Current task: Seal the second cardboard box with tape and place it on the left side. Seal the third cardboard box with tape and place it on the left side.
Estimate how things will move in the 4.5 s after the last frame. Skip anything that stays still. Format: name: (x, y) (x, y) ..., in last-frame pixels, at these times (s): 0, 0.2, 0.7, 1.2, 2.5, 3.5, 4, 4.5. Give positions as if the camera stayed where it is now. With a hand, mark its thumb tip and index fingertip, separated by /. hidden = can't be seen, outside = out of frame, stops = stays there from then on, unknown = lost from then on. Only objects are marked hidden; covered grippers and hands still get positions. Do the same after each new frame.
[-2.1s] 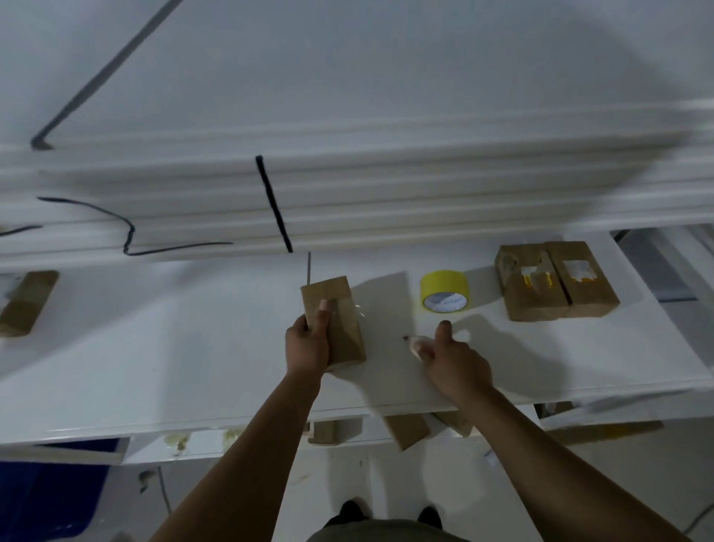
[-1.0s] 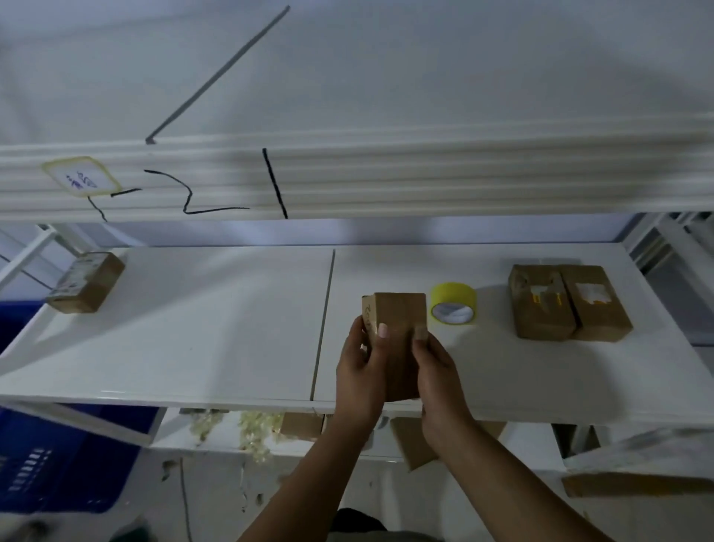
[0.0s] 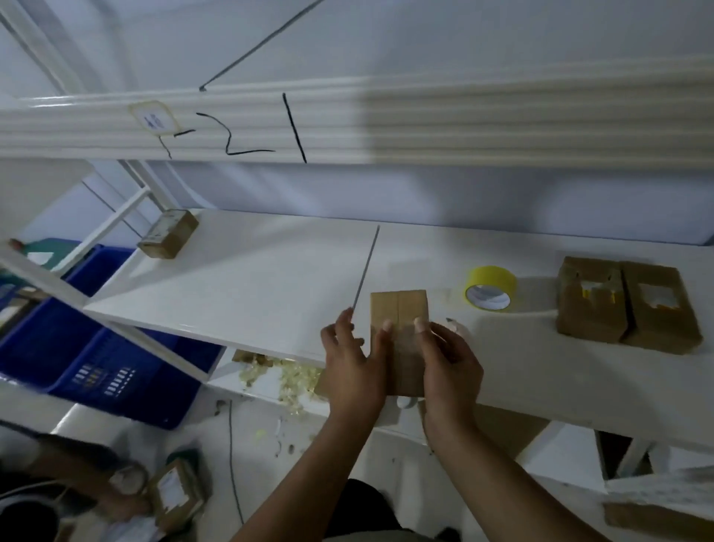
cardboard box with white shipping label: (400, 339) (359, 338) (270, 329) (186, 294) (195, 229) (195, 240) stops
left hand: (392, 322)/(359, 305) (366, 320)/(361, 314) (226, 312)/(266, 310) (158, 315)/(166, 299) (171, 243)/(171, 228) (214, 242)/(221, 235) (330, 292)/(343, 288) (465, 333)/(485, 332)
right hand: (417, 324)/(421, 325) (379, 332)/(379, 327) (271, 330)/(282, 301) (169, 307)/(212, 280) (188, 241)/(193, 234) (219, 242)/(221, 245) (345, 307)/(341, 303) (498, 344)/(492, 340)

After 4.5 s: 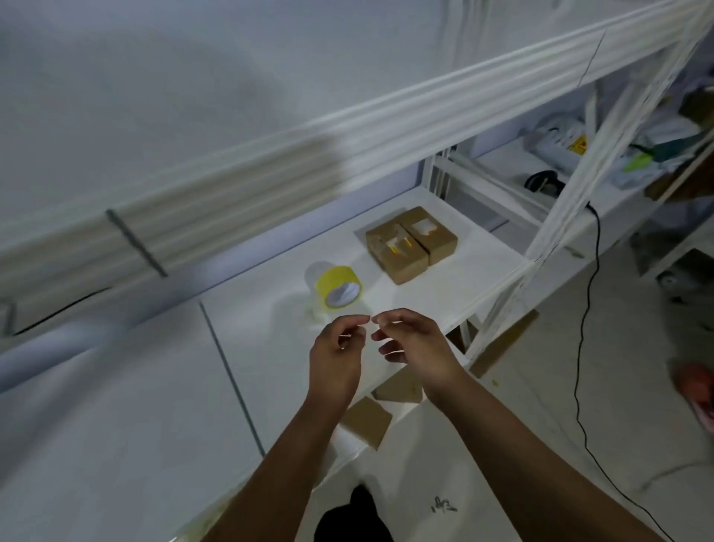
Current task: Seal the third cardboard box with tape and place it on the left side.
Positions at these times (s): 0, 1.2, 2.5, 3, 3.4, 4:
cardboard box with red and yellow sticker: (396, 251) (418, 229) (278, 343) (265, 342) stops
yellow tape roll: (339, 287) (339, 287) (330, 286) (335, 294) (333, 291) (330, 268)
left hand: (355, 335)/(368, 323) (409, 281)/(393, 267) (267, 345)/(268, 353) (294, 320)/(299, 311) (322, 295)/(321, 296) (260, 293)/(266, 293)
right hand: (384, 324)/(376, 325) (429, 239)/(433, 224) (311, 291)/(319, 279) (310, 285)/(328, 283) (309, 280)/(318, 278) (319, 242)/(315, 250)

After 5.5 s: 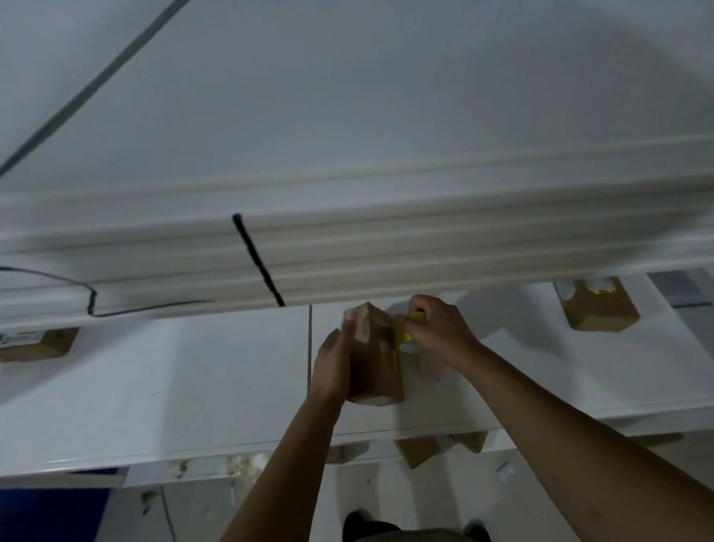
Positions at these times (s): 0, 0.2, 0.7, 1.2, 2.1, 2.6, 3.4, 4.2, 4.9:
cardboard box with red and yellow sticker: (374, 354) (381, 352) (400, 355) (421, 362) (400, 346) (372, 339) (367, 337) (344, 350) (311, 362)
yellow tape roll: (413, 332) (423, 336) (522, 353) outside (550, 330) (472, 317) (445, 328) (445, 328) (427, 318)
small pink cutter: (431, 370) (431, 370) (431, 370) (431, 370) (431, 370) (431, 370) (405, 313) (425, 359) (428, 361)
left hand: (351, 310)/(364, 327) (394, 321)/(363, 320) (365, 330)/(373, 329) (407, 320)/(387, 320) (371, 315)/(391, 324) (357, 311)/(345, 324) (357, 309)/(343, 322) (328, 323)/(313, 330) (292, 334)/(305, 353)
right hand: (397, 317)/(418, 326) (398, 321)/(419, 329) (407, 313)/(435, 320) (438, 314)/(452, 321) (448, 300)/(476, 307) (440, 332)/(447, 329) (400, 311)/(409, 321) (421, 358)/(443, 351) (431, 335)/(430, 334)

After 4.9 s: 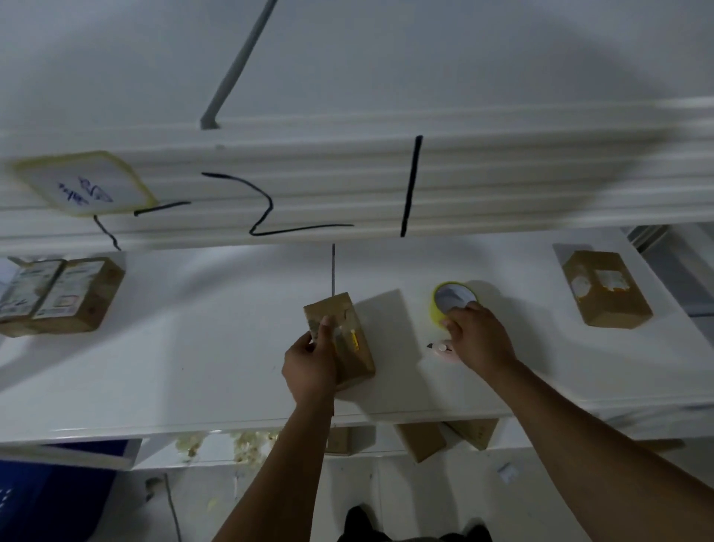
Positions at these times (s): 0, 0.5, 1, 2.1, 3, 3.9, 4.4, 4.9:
cardboard box with red and yellow sticker: (341, 340) (370, 337) (404, 362) (438, 402) (391, 336) stops
yellow tape roll: (453, 303) (457, 305) (457, 305) (457, 305) (456, 305) (440, 290) (435, 327) (434, 324)
left hand: (321, 315)/(331, 334) (351, 309)/(350, 310) (382, 327)/(389, 324) (428, 380)/(430, 366) (425, 296)/(433, 257) (394, 300)/(399, 293) (334, 317)/(339, 316) (353, 325)/(334, 321)
right hand: (451, 323)/(450, 323) (400, 311)/(402, 304) (434, 327)/(411, 333) (451, 362)/(446, 360) (454, 319)/(461, 294) (459, 300)/(461, 299) (400, 298)/(443, 304) (397, 302)/(427, 305)

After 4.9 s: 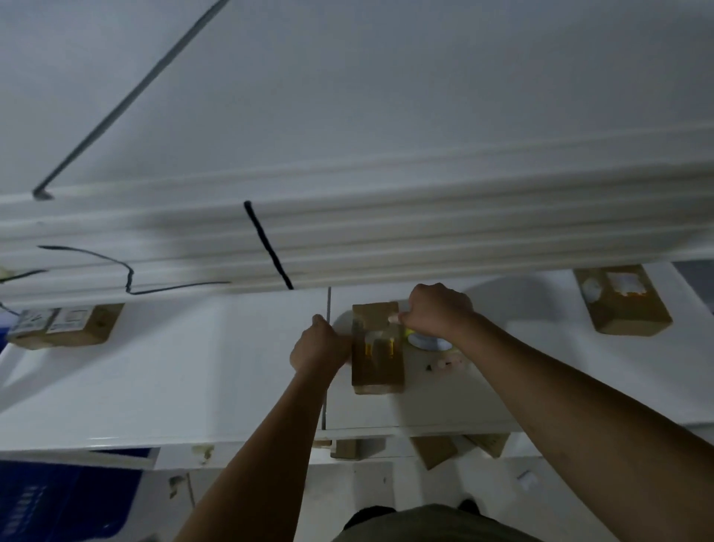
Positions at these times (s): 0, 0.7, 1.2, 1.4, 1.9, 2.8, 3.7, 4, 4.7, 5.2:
cardboard box with red and yellow sticker: (377, 348) (367, 331) (382, 354) (403, 365) (441, 363) (404, 357) (419, 362) (385, 358) (373, 335) (373, 337)
yellow tape roll: (428, 335) (440, 302) (442, 339) (453, 340) (491, 335) (466, 342) (478, 342) (448, 329) (466, 324) (466, 307)
left hand: (346, 337)/(328, 333) (336, 315)/(310, 298) (360, 337)/(392, 352) (410, 332)/(414, 349) (439, 337)/(431, 330) (419, 327)/(389, 320) (404, 309)/(408, 320) (372, 315)/(391, 337) (373, 298)/(345, 312) (374, 298)/(349, 313)
right hand: (389, 314)/(420, 316) (439, 280)/(436, 289) (420, 320)/(447, 342) (428, 324)/(454, 346) (507, 331)/(494, 340) (462, 326)/(449, 328) (446, 327)/(482, 347) (476, 329)/(458, 343) (449, 309)/(456, 297) (435, 336)/(438, 332)

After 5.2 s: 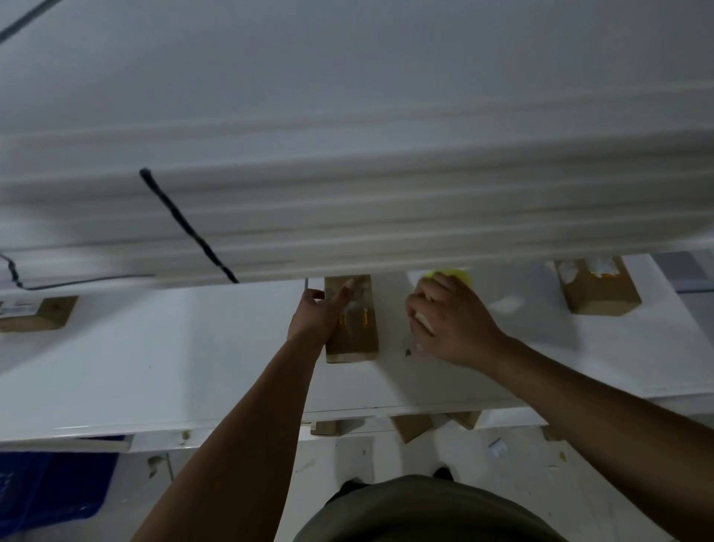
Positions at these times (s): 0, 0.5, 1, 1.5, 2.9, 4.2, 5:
cardboard box with red and yellow sticker: (351, 318) (352, 317) (351, 316) (338, 339) (384, 413) (415, 425) (244, 425)
small pink cutter: (417, 342) (412, 317) (396, 334) hidden hidden hidden (387, 422)
left hand: (353, 278)/(328, 293) (353, 278)/(328, 294) (346, 277)/(326, 297) (322, 302)/(312, 310) (375, 367)/(366, 347) (385, 390)/(402, 373) (195, 451)/(205, 383)
right hand: (414, 317)/(418, 313) (410, 314)/(425, 317) (393, 331)/(406, 338) (363, 308)/(373, 298) (412, 367)/(405, 364) (439, 476)/(472, 373) (254, 440)/(282, 362)

